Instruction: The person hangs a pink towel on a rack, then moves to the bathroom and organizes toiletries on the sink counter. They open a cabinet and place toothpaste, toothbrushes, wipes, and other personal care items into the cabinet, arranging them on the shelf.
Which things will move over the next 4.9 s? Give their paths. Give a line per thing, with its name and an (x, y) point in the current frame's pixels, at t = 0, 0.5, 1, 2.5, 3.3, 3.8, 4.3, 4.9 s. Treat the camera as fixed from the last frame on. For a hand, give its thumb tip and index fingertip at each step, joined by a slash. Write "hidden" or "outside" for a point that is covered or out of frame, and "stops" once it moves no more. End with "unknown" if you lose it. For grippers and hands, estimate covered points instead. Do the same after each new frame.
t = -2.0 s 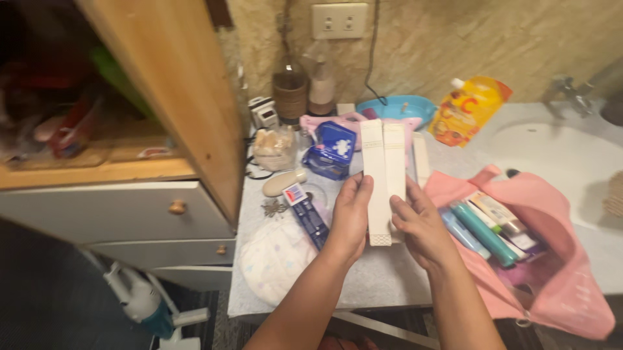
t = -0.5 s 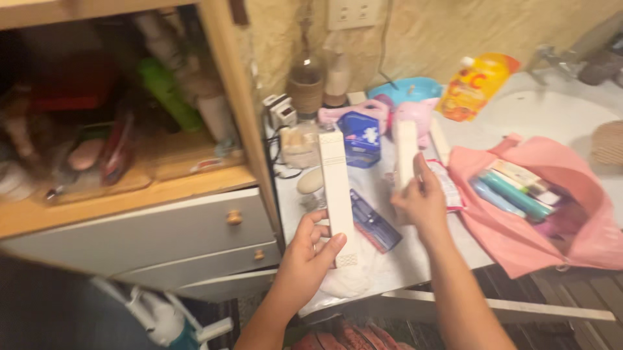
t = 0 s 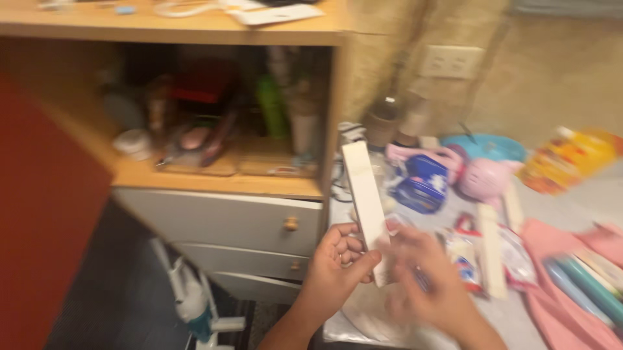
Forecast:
long white box: (367, 209) (313, 216) (264, 182) (234, 129) (231, 145) stops
long white box: (492, 251) (492, 251) (492, 251) (492, 251) (492, 251) (487, 245) (465, 242) (311, 209)
red toothbrush pack: (220, 139) (220, 139) (214, 119) (212, 117) (216, 137) stops
left hand: (374, 254)/(365, 230) (257, 221)/(261, 217) (214, 145)/(209, 136) (206, 146)/(206, 133) (363, 221)/(371, 206) (467, 244)/(475, 230) (457, 222)/(421, 175) (249, 174)/(230, 140)
right hand: (402, 268)/(399, 233) (303, 274)/(291, 273) (269, 230)/(266, 213) (246, 182)/(235, 148) (405, 218)/(402, 201) (490, 283)/(510, 259) (504, 305)/(493, 269) (357, 258)/(367, 237)

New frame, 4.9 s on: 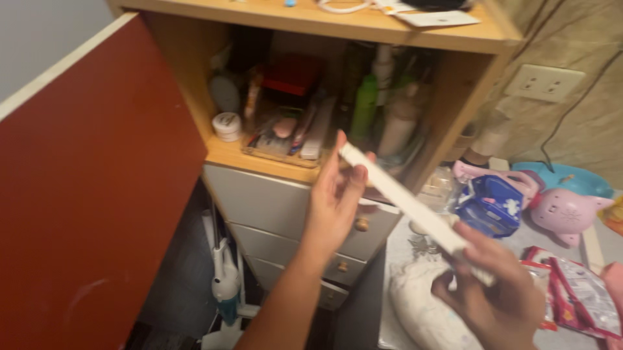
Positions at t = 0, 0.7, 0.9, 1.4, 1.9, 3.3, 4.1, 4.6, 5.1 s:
long white box: (414, 211) (310, 125) (314, 114) (323, 110) (320, 125) stops
long white box: (593, 248) (593, 248) (593, 248) (593, 248) (593, 248) (613, 227) (436, 210) (373, 164) (306, 125)
red toothbrush pack: (303, 128) (300, 114) (298, 114) (300, 116) (302, 124) (302, 124) (302, 124) (302, 124) (296, 114)
left hand: (360, 168)/(336, 132) (293, 135)/(287, 128) (293, 135)/(288, 127) (293, 138)/(291, 123) (294, 137)/(286, 117) (552, 258)/(557, 244) (410, 198)/(362, 150) (313, 158)/(300, 129) (288, 135)/(285, 122)
right hand: (451, 269)/(471, 250) (326, 172)/(310, 150) (316, 153)/(314, 142) (316, 148)/(318, 138) (307, 156)/(304, 137) (592, 255)/(620, 243) (493, 273)/(483, 240) (392, 218)/(406, 190) (327, 176)/(311, 145)

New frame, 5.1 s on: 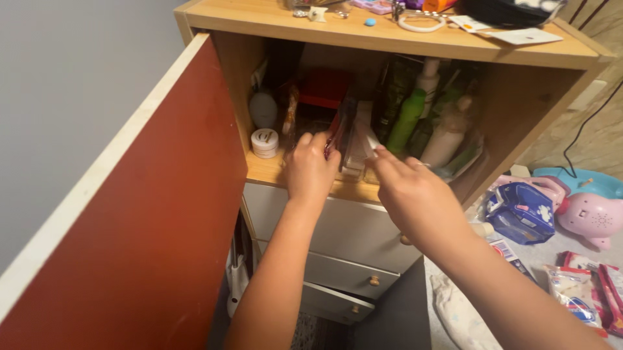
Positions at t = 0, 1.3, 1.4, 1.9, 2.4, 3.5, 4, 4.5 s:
long white box: (367, 139) (352, 152) stops
Colgate toothpaste box: (511, 261) (511, 261) (511, 261) (508, 270) (500, 278) (366, 118) (362, 106) (359, 114)
left hand: (330, 148)/(327, 135) (354, 159)/(355, 134) (371, 169)/(378, 154) (500, 277)/(522, 270) (501, 276)/(460, 231) (328, 155)/(317, 135) (336, 152)/(333, 136) (352, 163)/(340, 130)
right hand: (388, 189)/(374, 159) (395, 186)/(385, 157) (440, 205)/(426, 179) (510, 295)/(526, 259) (515, 311)/(516, 262) (347, 158)/(365, 123) (352, 140)/(360, 106) (359, 152)/(365, 112)

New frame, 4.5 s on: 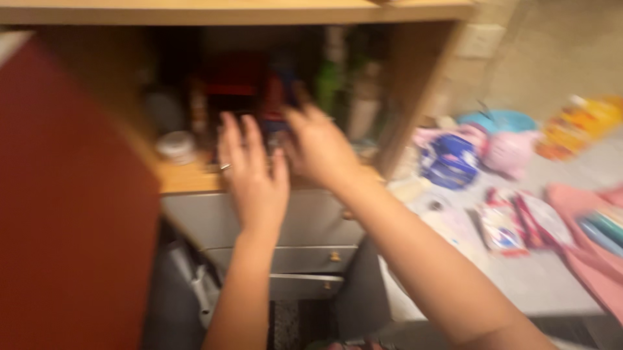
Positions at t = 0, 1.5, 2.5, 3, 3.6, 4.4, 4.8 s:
white Safeguard soap packet: (502, 228) (504, 229) (239, 206) (239, 123) (240, 114) (232, 122) (232, 122)
strip of pink Surf sachets: (540, 222) (540, 222) (540, 222) (540, 222) (540, 222) (540, 222) (510, 214)
left hand: (278, 152)/(255, 120) (517, 229)/(484, 204) (241, 205)/(212, 193) (231, 109)/(212, 105) (234, 102)/(223, 106) (512, 205)/(519, 196) (502, 212)/(478, 192)
right hand: (285, 138)/(280, 95) (517, 231)/(514, 227) (414, 218)/(398, 210) (398, 216)/(384, 209) (409, 217)/(394, 208) (512, 222)/(518, 202) (521, 237)/(549, 201)

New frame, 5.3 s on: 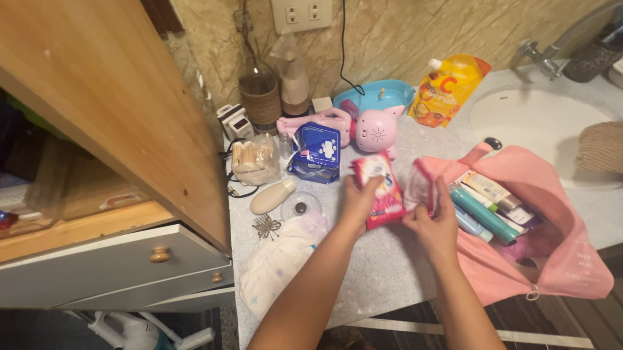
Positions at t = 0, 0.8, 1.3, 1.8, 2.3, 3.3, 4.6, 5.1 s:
strip of pink Surf sachets: (394, 190) (335, 188) (334, 228) (349, 213) (382, 205) (436, 126) (416, 172) (402, 187)
left hand: (379, 176)/(367, 172) (304, 173)/(300, 165) (286, 198)/(336, 197) (318, 190)/(328, 181) (345, 220)/(335, 187) (378, 182)/(381, 172) (369, 152)/(378, 149) (385, 155)/(394, 124)
right hand: (418, 206)/(438, 178) (347, 209)/(362, 168) (321, 184)/(315, 166) (355, 216)/(368, 187) (402, 203)/(407, 185) (488, 90)/(466, 79) (473, 141)/(449, 129) (433, 160)/(435, 140)

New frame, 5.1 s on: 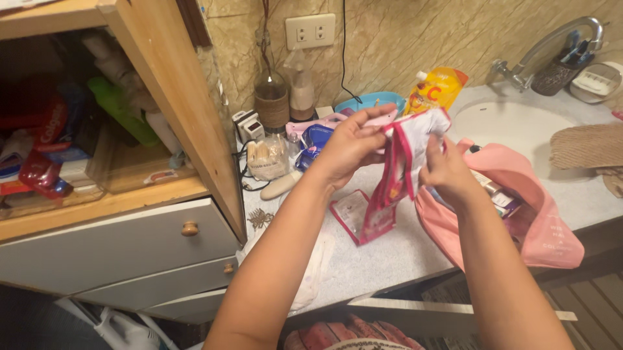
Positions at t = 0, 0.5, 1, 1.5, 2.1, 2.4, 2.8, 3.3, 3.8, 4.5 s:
strip of pink Surf sachets: (399, 165) (463, 102) (452, 188) (423, 168) (418, 197) (414, 197) (359, 198) (307, 229) (347, 224) (364, 222)
left hand: (385, 133)/(391, 110) (342, 186)/(387, 208) (380, 139)/(393, 125) (408, 142)/(424, 146) (373, 199)/(367, 162) (369, 231)/(374, 185) (311, 183)/(332, 174) (286, 206)/(302, 198) (354, 226)/(355, 217) (387, 215)/(369, 187)
right hand: (423, 141)/(423, 127) (488, 99)/(485, 78) (488, 197)/(485, 168) (422, 183)/(439, 156) (440, 201)/(423, 159) (442, 198)/(423, 162) (392, 171)/(380, 153) (319, 221)/(317, 172) (375, 218)/(376, 200) (424, 116)/(422, 103)

